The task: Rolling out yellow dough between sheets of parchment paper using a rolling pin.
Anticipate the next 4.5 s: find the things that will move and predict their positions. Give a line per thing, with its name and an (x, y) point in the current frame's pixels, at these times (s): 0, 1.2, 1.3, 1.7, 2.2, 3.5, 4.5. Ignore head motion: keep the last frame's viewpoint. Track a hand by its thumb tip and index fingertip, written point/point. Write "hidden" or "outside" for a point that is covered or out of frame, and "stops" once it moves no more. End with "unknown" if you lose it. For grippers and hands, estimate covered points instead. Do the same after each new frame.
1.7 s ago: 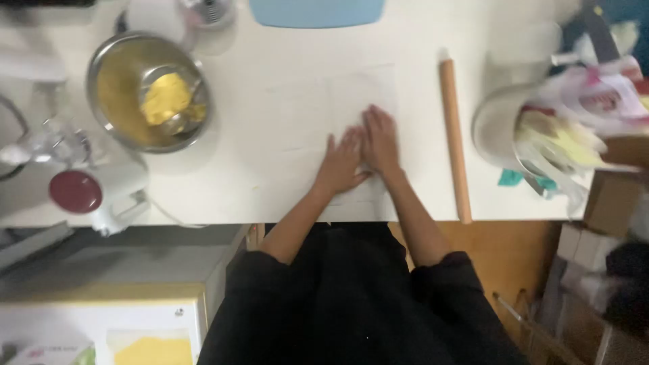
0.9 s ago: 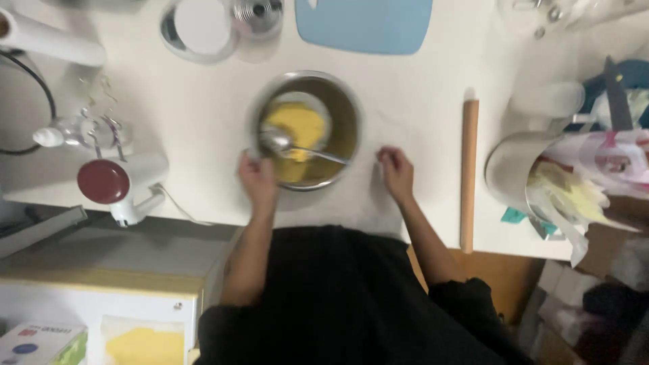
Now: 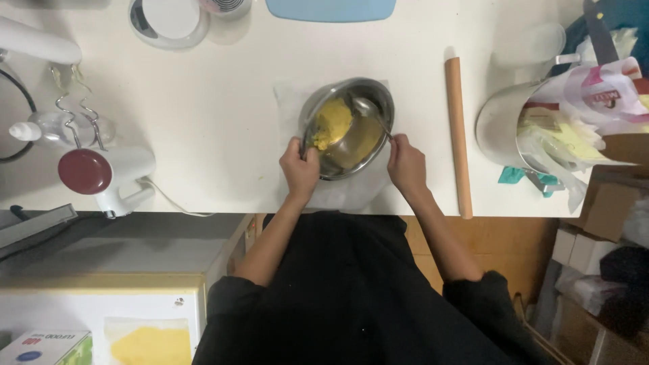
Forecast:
steel mixing bowl: (348, 129) (338, 133) (339, 133) (339, 131) (300, 100) (201, 98) (192, 107)
metal spoon: (373, 118) (368, 137) (371, 122) (358, 131) (344, 128) (291, 100) (231, 126)
yellow dough: (332, 123) (332, 123) (332, 123) (326, 143) (316, 128) (244, 108) (244, 108)
left hand: (308, 148)/(302, 153) (305, 154)/(299, 162) (305, 154)/(300, 163) (309, 156)/(305, 161) (281, 142)/(281, 146) (202, 147)/(203, 157) (180, 149)/(173, 144)
right hand: (392, 141)/(393, 141) (382, 159)/(375, 144) (389, 151)/(383, 134) (379, 149)/(369, 137) (379, 153)/(366, 137) (314, 124)/(306, 111) (242, 118)/(244, 124)

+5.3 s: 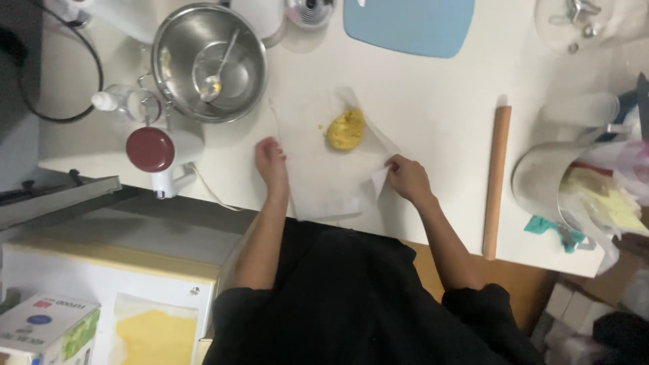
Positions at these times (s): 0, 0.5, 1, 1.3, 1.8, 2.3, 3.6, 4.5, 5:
yellow dough: (346, 130) (346, 130) (366, 151) (362, 141) (357, 149) (387, 154) (433, 159) stops
white parchment sheet: (330, 157) (351, 155) (374, 148) (367, 156) (383, 151) (396, 152) (432, 142) stops
left hand: (262, 144)/(266, 140) (331, 102)/(329, 95) (356, 168)/(354, 164) (320, 152)/(319, 141) (343, 144)/(341, 146) (368, 146)/(367, 142) (457, 213)/(463, 191) outside outside
right hand: (391, 174)/(389, 166) (381, 150)/(391, 109) (388, 184)/(383, 164) (394, 169)/(403, 151) (412, 154)/(425, 138) (417, 153)/(418, 159) outside outside outside

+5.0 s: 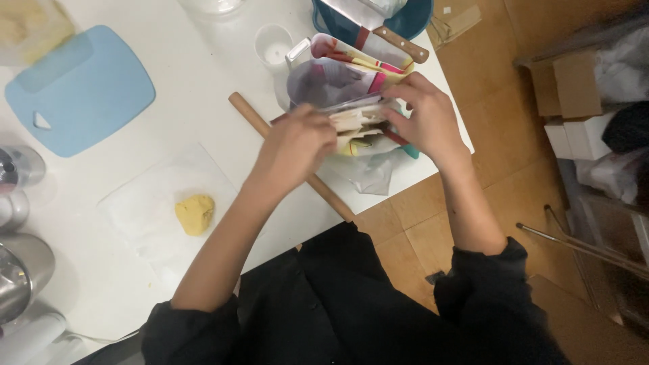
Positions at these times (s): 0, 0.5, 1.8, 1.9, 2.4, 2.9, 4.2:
translucent pinkish parchment sheet: hidden (355, 104) (352, 106) (346, 113) (286, 133) (225, 315) (209, 254)
left hand: (330, 149)/(328, 147) (331, 131)/(326, 132) (326, 120)/(310, 101) (315, 128)/(305, 108) (164, 170)/(177, 176) (229, 308)/(231, 296) (155, 268)/(161, 265)
right hand: (384, 111)/(384, 100) (386, 108)/(399, 101) (375, 122)/(376, 114) (393, 107)/(385, 101) (359, 90)/(368, 80) (285, 260)/(264, 209) (263, 215)/(259, 206)

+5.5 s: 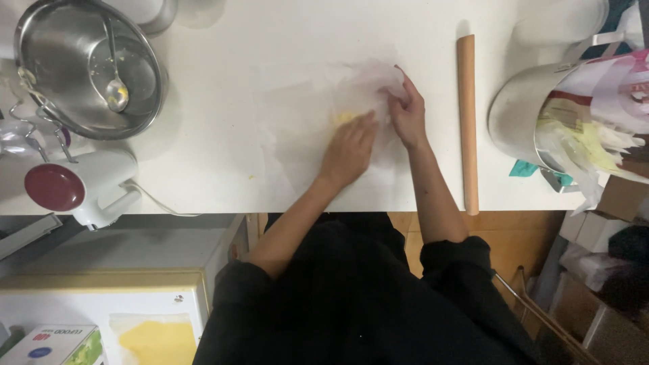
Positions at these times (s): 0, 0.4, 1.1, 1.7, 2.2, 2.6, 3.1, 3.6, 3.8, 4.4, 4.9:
yellow dough: (345, 123) (345, 123) (340, 128) (337, 132) (333, 131) (331, 130) (368, 142) (328, 126) (322, 129) (338, 132) (338, 132)
translucent pinkish parchment sheet: (330, 127) (341, 125) (337, 122) (351, 126) (336, 121) (334, 126) (342, 114) (337, 122) (337, 123) (335, 127) (333, 125)
wooden rolling pin: (469, 125) (469, 125) (469, 125) (469, 125) (469, 125) (469, 125) (469, 125) (469, 125) (469, 125) (475, 128) (415, 118)
left hand: (373, 149)/(378, 129) (308, 91)/(297, 72) (373, 118)/(368, 86) (390, 134)/(378, 96) (362, 124)/(360, 98) (370, 147)/(368, 121) (374, 127)/(370, 99) (364, 140)/(379, 110) (374, 137)/(367, 99) (384, 150)/(379, 128) (413, 207)/(427, 184)
right hand: (390, 99)/(391, 71) (387, 112)/(394, 97) (393, 136)/(405, 107) (382, 186)/(394, 162) (364, 195)/(364, 183) (365, 188)/(363, 163) (346, 209)/(349, 189) (383, 178)/(405, 162) (387, 190)/(399, 177) (459, 173)/(479, 161) (426, 155)/(439, 146)

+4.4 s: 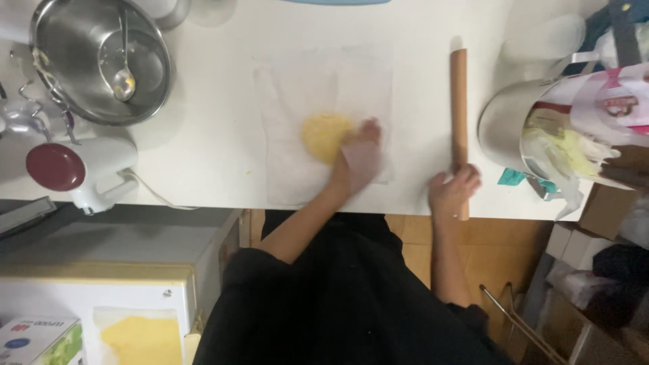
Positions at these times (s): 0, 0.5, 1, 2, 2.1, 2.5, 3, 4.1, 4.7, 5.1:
yellow dough: (328, 137) (328, 137) (328, 137) (328, 137) (328, 137) (328, 137) (328, 137) (346, 122) (340, 119) (340, 119)
translucent pinkish parchment sheet: (327, 127) (324, 125) (324, 125) (324, 125) (324, 125) (324, 125) (324, 125) (343, 122) (339, 119) (339, 119)
wooden rolling pin: (460, 134) (403, 122) (343, 137) (338, 127) (337, 134) (345, 125) (342, 154) (367, 136) (345, 137) (351, 143)
left hand: (373, 151)/(369, 130) (399, 208)/(413, 186) (309, 139)/(294, 114) (298, 138)/(287, 113) (300, 150)/(290, 126) (299, 113)/(285, 83) (299, 171)/(286, 144) (352, 146)/(342, 116) (257, 134)/(241, 113) (318, 147)/(317, 124)
right hand: (444, 176)/(463, 165) (413, 155)/(425, 146) (359, 144)/(364, 119) (364, 134)/(370, 113) (367, 142)/(370, 123) (365, 118)/(377, 88) (363, 169)/(375, 144) (393, 161)/(399, 145) (370, 152)/(369, 137) (375, 156)/(375, 142)

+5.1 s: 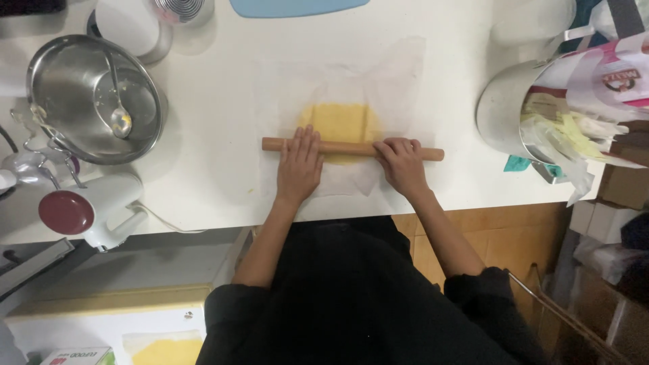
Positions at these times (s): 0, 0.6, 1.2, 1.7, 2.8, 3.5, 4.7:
translucent pinkish parchment sheet: (343, 126) (343, 126) (343, 126) (343, 126) (327, 133) (306, 165) (277, 136)
wooden rolling pin: (353, 149) (356, 116) (369, 109) (461, 123) (465, 116) stops
left hand: (321, 157)/(317, 134) (331, 97)/(311, 64) (275, 145)/(264, 137) (291, 165)/(276, 160) (339, 148)/(334, 143) (279, 200)/(284, 200) (331, 92)/(330, 89)
right hand: (380, 158)/(377, 144) (373, 104)/(397, 75) (375, 121)/(386, 105) (457, 135)/(471, 129) (343, 157)/(341, 149) (348, 183)/(350, 169) (329, 176)/(331, 182)

